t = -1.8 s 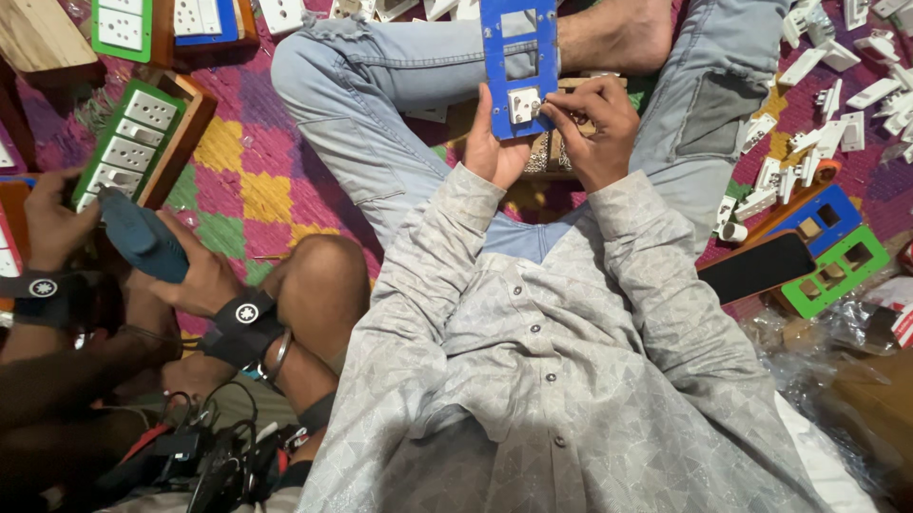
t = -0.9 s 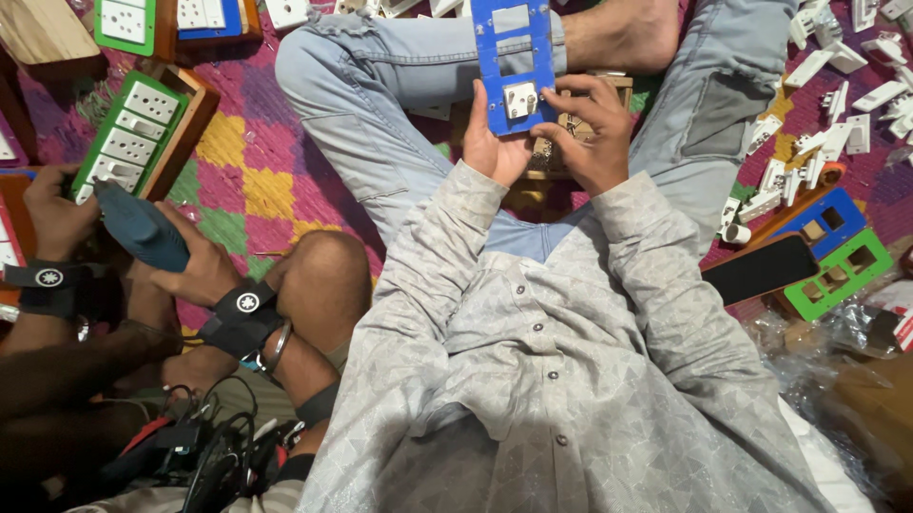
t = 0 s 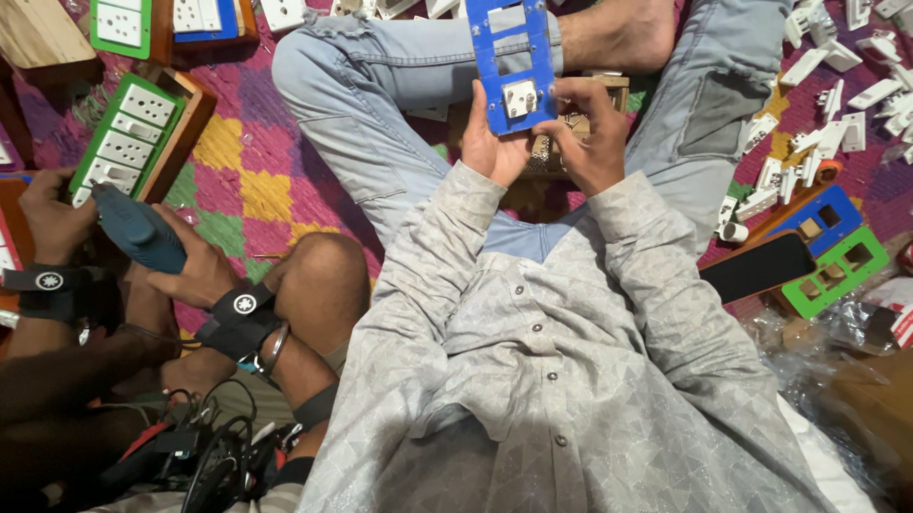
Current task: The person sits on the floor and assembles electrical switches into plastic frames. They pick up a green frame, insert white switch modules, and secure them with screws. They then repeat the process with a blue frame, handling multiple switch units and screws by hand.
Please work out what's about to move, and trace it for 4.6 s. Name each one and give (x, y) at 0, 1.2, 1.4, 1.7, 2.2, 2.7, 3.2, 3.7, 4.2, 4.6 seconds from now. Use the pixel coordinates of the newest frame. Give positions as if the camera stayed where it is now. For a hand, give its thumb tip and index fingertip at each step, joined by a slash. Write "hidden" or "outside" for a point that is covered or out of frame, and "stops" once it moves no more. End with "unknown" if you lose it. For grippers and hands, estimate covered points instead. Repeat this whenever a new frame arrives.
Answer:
blue plastic switch frame: (512, 58) (509, 58) (511, 59) (512, 60) (542, 64) (525, 80) (523, 83) (524, 84) (524, 83) (535, 87)
white socket module: (519, 98) (518, 98) (520, 98) (519, 101) (526, 110) (533, 122) (529, 128) (529, 128) (531, 125) (539, 129)
left hand: (469, 83)/(526, 77) (469, 83)/(524, 76) (470, 85)/(526, 78) (470, 85)/(523, 78) (542, 117)/(506, 80) (544, 114)/(545, 98) (540, 120)/(542, 100) (541, 120)/(542, 101) (543, 115)/(542, 99) (551, 121)/(548, 104)
right hand: (537, 125)/(554, 90) (536, 125)/(546, 90) (537, 120)/(559, 88) (534, 123)/(552, 96) (537, 148)/(541, 100) (581, 127)/(584, 116) (578, 150)/(574, 146) (575, 143)/(581, 140) (594, 118)/(589, 110) (566, 134)/(570, 123)

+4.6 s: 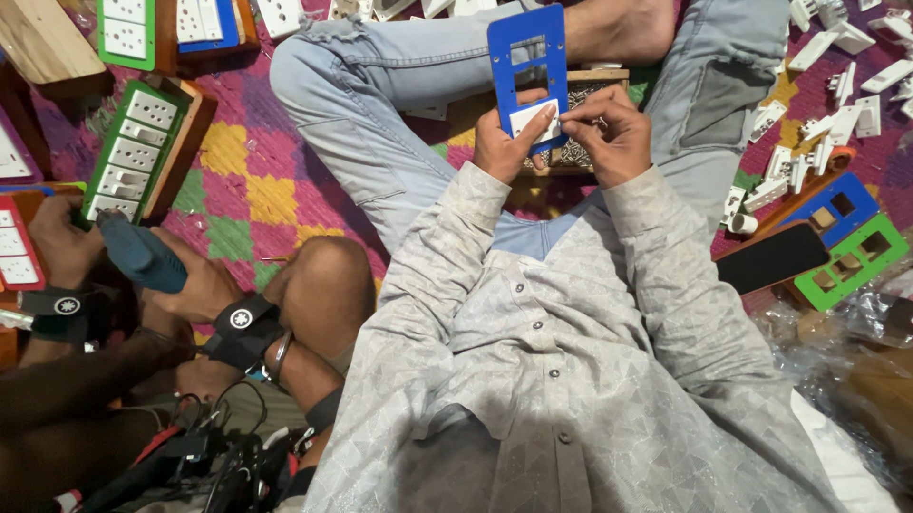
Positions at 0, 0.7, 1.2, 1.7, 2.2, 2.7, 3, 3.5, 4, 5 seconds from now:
blue plastic switch frame: (529, 80) (525, 78) (535, 82) (523, 79) (586, 145) (546, 91) (478, 89) (490, 93) (535, 109) (546, 117)
white socket module: (535, 123) (531, 121) (536, 125) (531, 120) (615, 145) (552, 72) (473, 56) (489, 57) (541, 76) (555, 86)
left hand: (547, 114)/(544, 97) (545, 112)/(544, 94) (550, 115)/(547, 98) (535, 97)/(527, 81) (603, 187)/(614, 125) (551, 121)/(532, 68) (447, 82)/(491, 62) (452, 81)/(509, 62) (500, 90)/(549, 90) (509, 97)/(547, 93)
right hand: (563, 127)/(566, 116) (561, 125)/(572, 105) (562, 124)/(573, 105) (562, 120)/(564, 114) (640, 90)/(634, 92) (640, 82)/(626, 83) (547, 163)/(536, 149) (540, 157)/(531, 141) (594, 95)/(600, 83) (574, 101)/(583, 86)

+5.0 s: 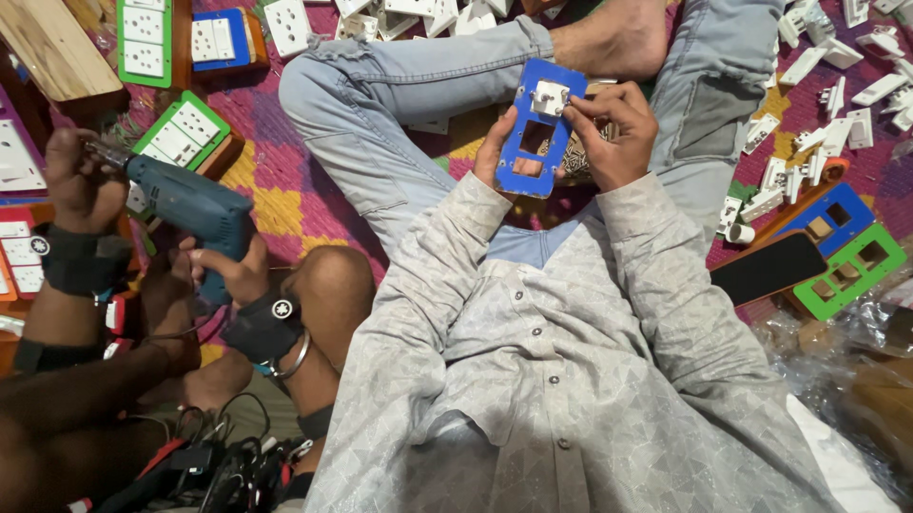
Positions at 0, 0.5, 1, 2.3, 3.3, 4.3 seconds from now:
blue plastic switch frame: (541, 128) (533, 127) (535, 126) (535, 127) (561, 101) (549, 107)
white socket module: (549, 98) (541, 97) (542, 97) (542, 96) (527, 91) (519, 123)
left hand: (505, 109)/(542, 105) (499, 109)/(542, 104) (499, 107)/(542, 101) (498, 107)/(541, 100) (505, 113)/(489, 88) (539, 115)/(522, 92)
right hand: (566, 112)/(574, 98) (560, 127)/(569, 100) (556, 119)/(571, 104) (561, 120)/(571, 109) (612, 88)/(598, 88) (783, 41)/(788, 17)

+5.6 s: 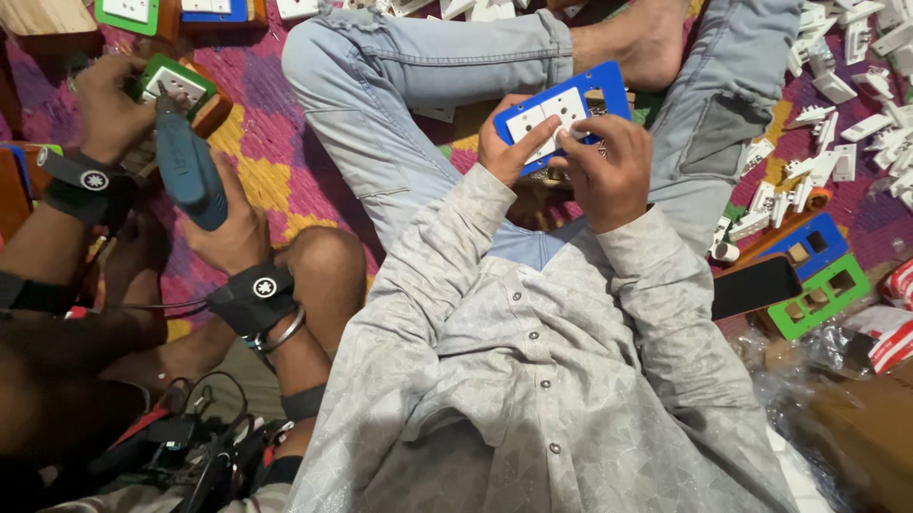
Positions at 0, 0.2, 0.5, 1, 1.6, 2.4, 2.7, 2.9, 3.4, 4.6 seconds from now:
blue plastic switch frame: (564, 118) (555, 116) (551, 118) (557, 128) (572, 134) (578, 137) (577, 136) (581, 144) (575, 127) (511, 93)
white socket module: (531, 133) (523, 130) (519, 133) (522, 142) (539, 144) (547, 148) (549, 150) (555, 155) (542, 139) (509, 133)
white socket module: (565, 114) (559, 114) (556, 119) (560, 130) (576, 135) (583, 141) (583, 139) (588, 145) (580, 130) (513, 91)
left hand: (552, 122)/(543, 108) (548, 123)/(534, 105) (546, 127)/(530, 109) (551, 136)/(536, 120) (568, 140)/(552, 123) (574, 146)/(556, 125) (570, 150)/(559, 131) (574, 156)/(565, 136) (571, 138)/(530, 93) (473, 94)/(522, 88)
right hand: (562, 158)/(567, 141) (619, 116)/(627, 107) (577, 151)/(574, 139) (578, 150)/(588, 136) (612, 134)/(625, 126) (590, 138)/(602, 133) (586, 141)/(598, 133) (587, 139)/(614, 132) (636, 115)/(622, 122) (544, 177)/(542, 174)

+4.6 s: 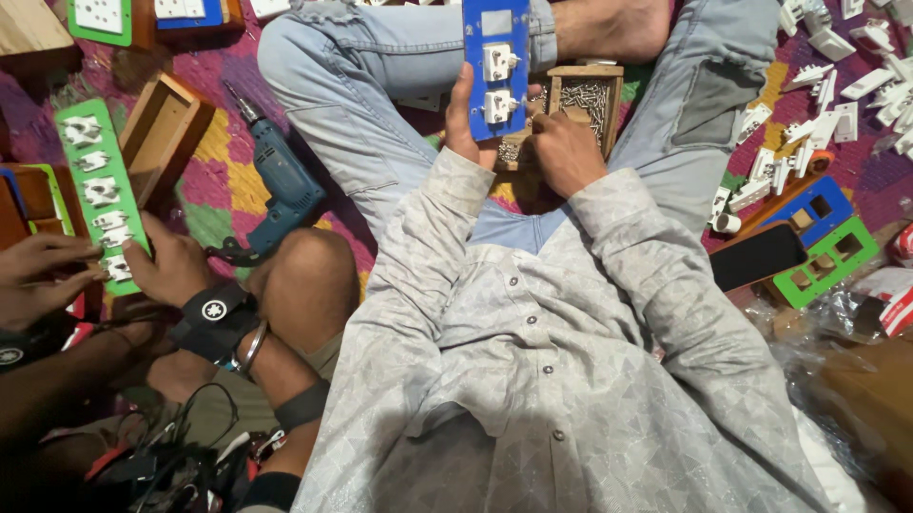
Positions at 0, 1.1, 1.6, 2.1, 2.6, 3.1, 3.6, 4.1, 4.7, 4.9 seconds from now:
blue plastic switch frame: (496, 64) (546, 84) (550, 86) (542, 82) (539, 81) (543, 82) (542, 81) stops
white socket module: (498, 107) (533, 128) (537, 130) (530, 125) stops
white socket module: (498, 63) (545, 84) (548, 88) (541, 82) stops
left hand: (457, 67)/(508, 59) (504, 76)/(553, 82) (508, 78)/(554, 82) (499, 75)/(547, 76) (496, 76)/(544, 74) (498, 74)/(548, 75) (496, 73)/(544, 74) (496, 73)/(545, 73) (495, 74)/(543, 73) (500, 76)/(532, 69)
right hand: (538, 151)/(535, 148) (576, 100)/(579, 84) (571, 102)/(577, 86) (561, 118)/(579, 82) (563, 116)/(568, 80) (565, 106)/(582, 95) (565, 109)/(580, 94) (564, 109)/(572, 85) stops

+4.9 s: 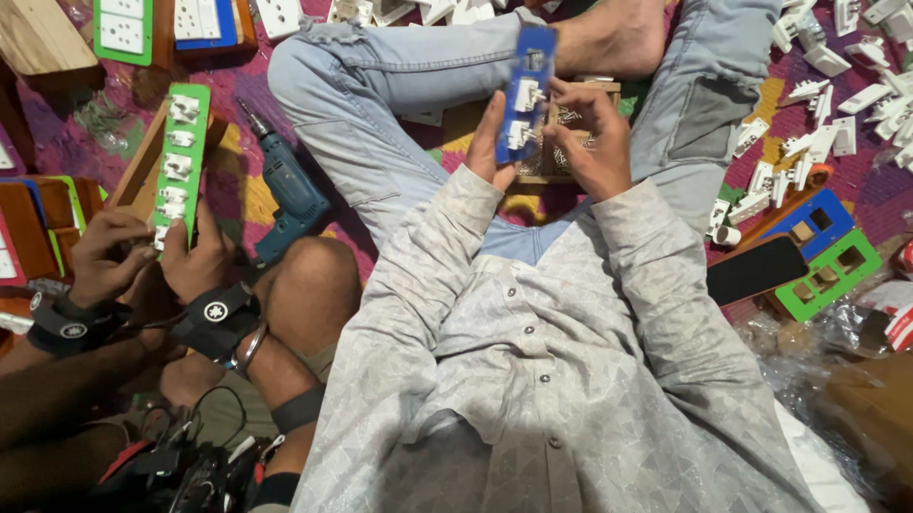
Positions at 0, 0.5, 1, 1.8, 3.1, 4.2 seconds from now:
blue plastic switch frame: (526, 95) (518, 111) (517, 115) (558, 134) (591, 159) (573, 155)
white socket module: (519, 135) (525, 150) (522, 154) (550, 174) (574, 197) (556, 191)
white socket module: (528, 95) (519, 112) (517, 116) (555, 136) (586, 163) (567, 160)
left hand: (491, 94)/(524, 87) (526, 112)/(520, 95) (527, 115)/(524, 93) (564, 137)/(563, 113) (594, 167)/(594, 144) (578, 164)/(579, 140)
right hand: (550, 125)/(563, 103) (551, 125)/(544, 103) (571, 152)/(570, 150) (596, 110)/(593, 100) (608, 173)/(617, 169) (583, 169)/(595, 163)

